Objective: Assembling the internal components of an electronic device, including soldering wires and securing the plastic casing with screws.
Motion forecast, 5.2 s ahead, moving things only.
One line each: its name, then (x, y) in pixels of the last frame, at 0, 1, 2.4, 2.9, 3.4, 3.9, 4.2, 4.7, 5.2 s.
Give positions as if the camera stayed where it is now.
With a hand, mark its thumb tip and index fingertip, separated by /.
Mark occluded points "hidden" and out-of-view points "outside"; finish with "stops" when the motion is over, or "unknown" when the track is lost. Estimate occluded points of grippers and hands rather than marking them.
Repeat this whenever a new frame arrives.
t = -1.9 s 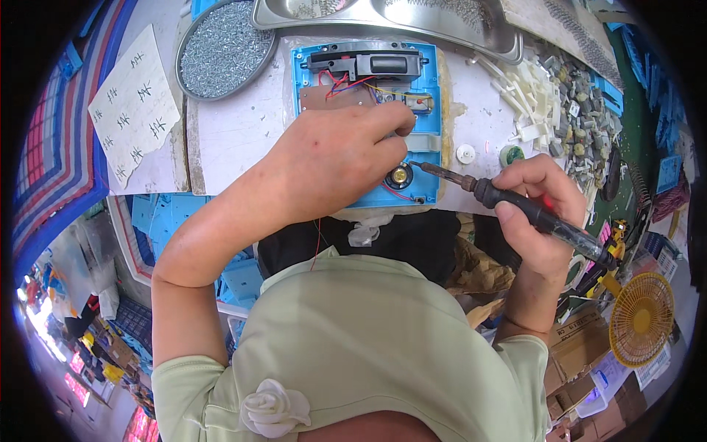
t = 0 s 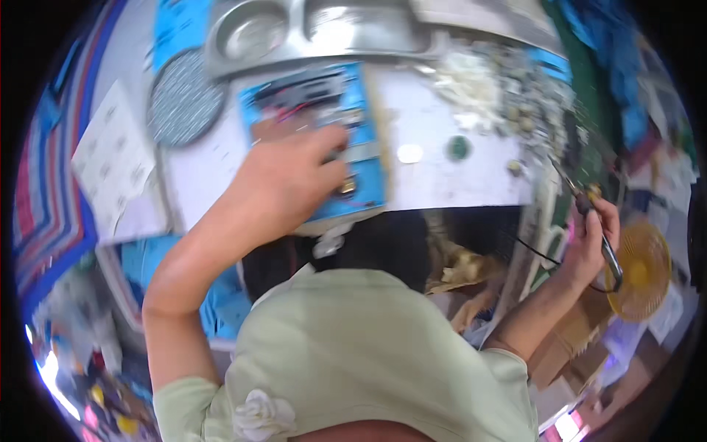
black soldering iron: (589, 212) (612, 162) stops
blue plastic casing cover: hidden hidden hidden hidden hidden (623, 40) (568, 61) (165, 104) (229, 102)
left hand: (321, 183)/(326, 173) (306, 169)/(329, 149) (328, 149)/(340, 128) (330, 147)/(332, 127) (324, 128)/(321, 96) (336, 101)/(342, 59) (293, 79)/(301, 9) (119, 148)/(137, 112) (189, 130)/(203, 98)
right hand: (589, 211)/(593, 199) (363, 206)/(379, 189) (369, 119)/(381, 117) (369, 124)/(388, 122) (587, 52)/(586, 45) unknown

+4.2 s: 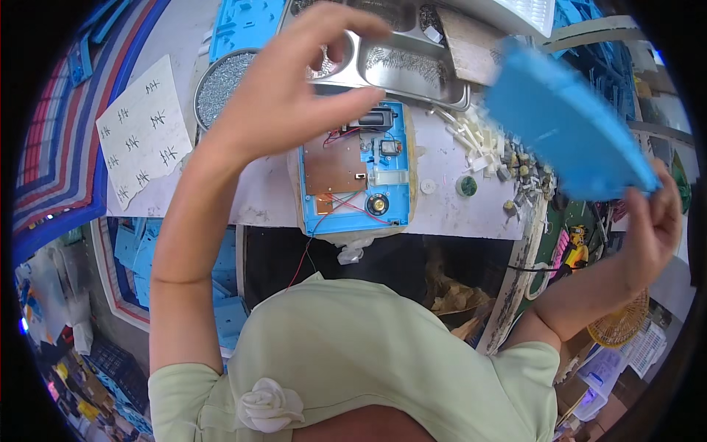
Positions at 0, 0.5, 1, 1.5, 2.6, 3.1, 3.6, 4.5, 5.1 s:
blue plastic casing cover: (566, 124) (241, 90) (301, 109) (365, 160) (351, 166) stops
left hand: (368, 107)/(388, 53) (184, 115)/(204, 88) (258, 121)/(269, 97) (344, 174)/(311, 109) (242, 112)/(238, 107) (232, 94)/(227, 91) (304, 129)/(291, 134) (307, 145)/(294, 145) (381, 206)/(384, 194)
right hand: (631, 173)/(640, 180) (410, 146)/(424, 140) (408, 148)/(425, 114) (404, 179)/(417, 146) (286, 98)/(288, 90) (244, 70)/(248, 65) (385, 86)/(383, 76) (408, 134)/(412, 122) (402, 158)/(405, 147)

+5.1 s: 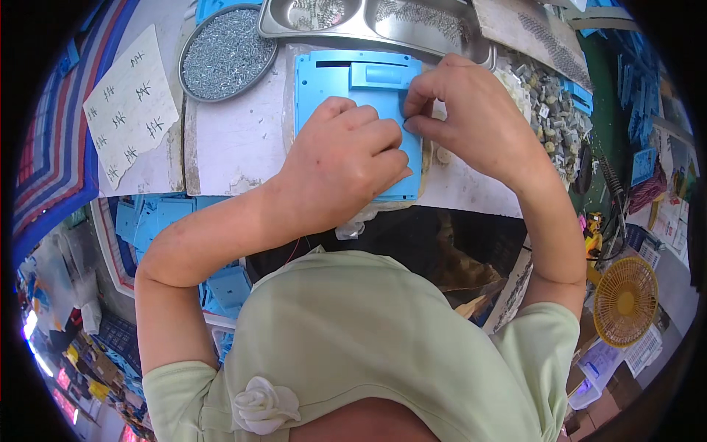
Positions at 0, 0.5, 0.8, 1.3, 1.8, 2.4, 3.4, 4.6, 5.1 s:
gray electric screwdriver: hidden hidden hidden (589, 80) (606, 212) (591, 212) (550, 280) (557, 42) (599, 180)
left hand: (391, 174)/(396, 161) (243, 50)/(240, 42) (219, 54)/(212, 53) (262, 67)/(250, 66) (385, 178)/(374, 173) (381, 187)/(375, 173) (371, 172)/(361, 160) (371, 180)/(368, 164) (344, 161)/(348, 153)

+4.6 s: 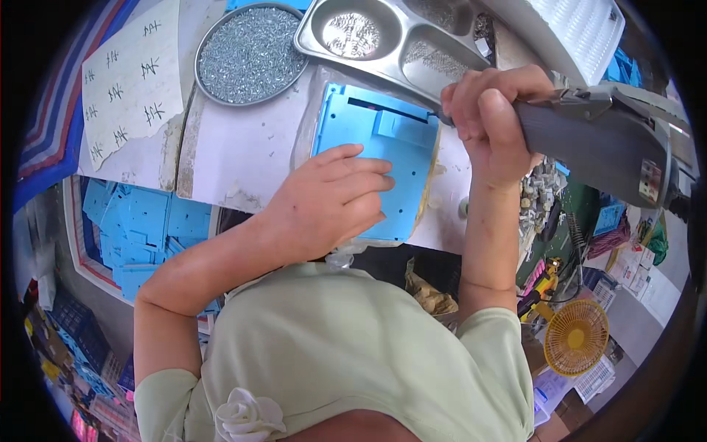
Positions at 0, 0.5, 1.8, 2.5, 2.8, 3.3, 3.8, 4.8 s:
gray electric screwdriver: (569, 135) (570, 279) (460, 9) (459, 195) (417, 240) (387, 255) (380, 250) (323, 312)
left hand: (368, 214)/(371, 201) (353, 197)/(361, 192) (271, 86)/(265, 81) (309, 155)/(302, 146) (312, 164)/(303, 157) (273, 184)/(254, 191) (291, 190)/(289, 181) (313, 208)/(298, 209)
right hand: (481, 91)/(490, 98) (570, 363)/(587, 282) (359, 18)/(364, 19) (519, 247)/(411, 79) (463, 291)/(365, 157) (273, 247)/(319, 196) (269, 235)/(311, 174) (318, 328)/(295, 224)

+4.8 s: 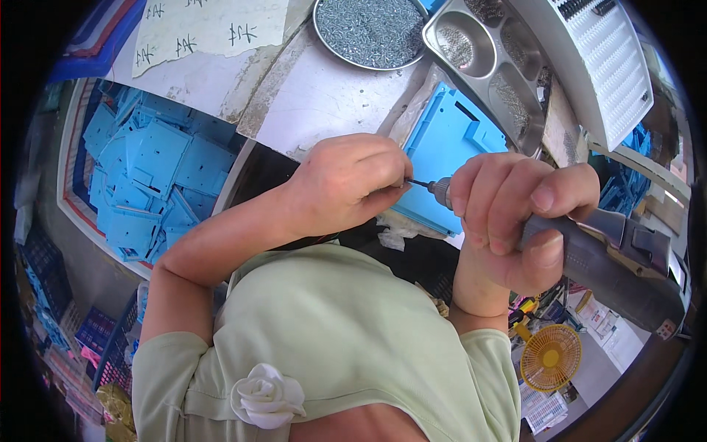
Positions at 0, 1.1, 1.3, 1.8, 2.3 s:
gray electric screwdriver: (566, 243) (548, 226) (532, 253) (551, 273) (502, 310)
left hand: (393, 187)/(393, 183) (369, 162)/(377, 150) (374, 173)/(384, 162) (379, 193)/(391, 179) (363, 152)/(389, 139)
right hand: (557, 256)/(543, 189) (426, 204)/(458, 176) (407, 203)/(443, 186) (487, 297)/(502, 231) (386, 261)/(422, 244)

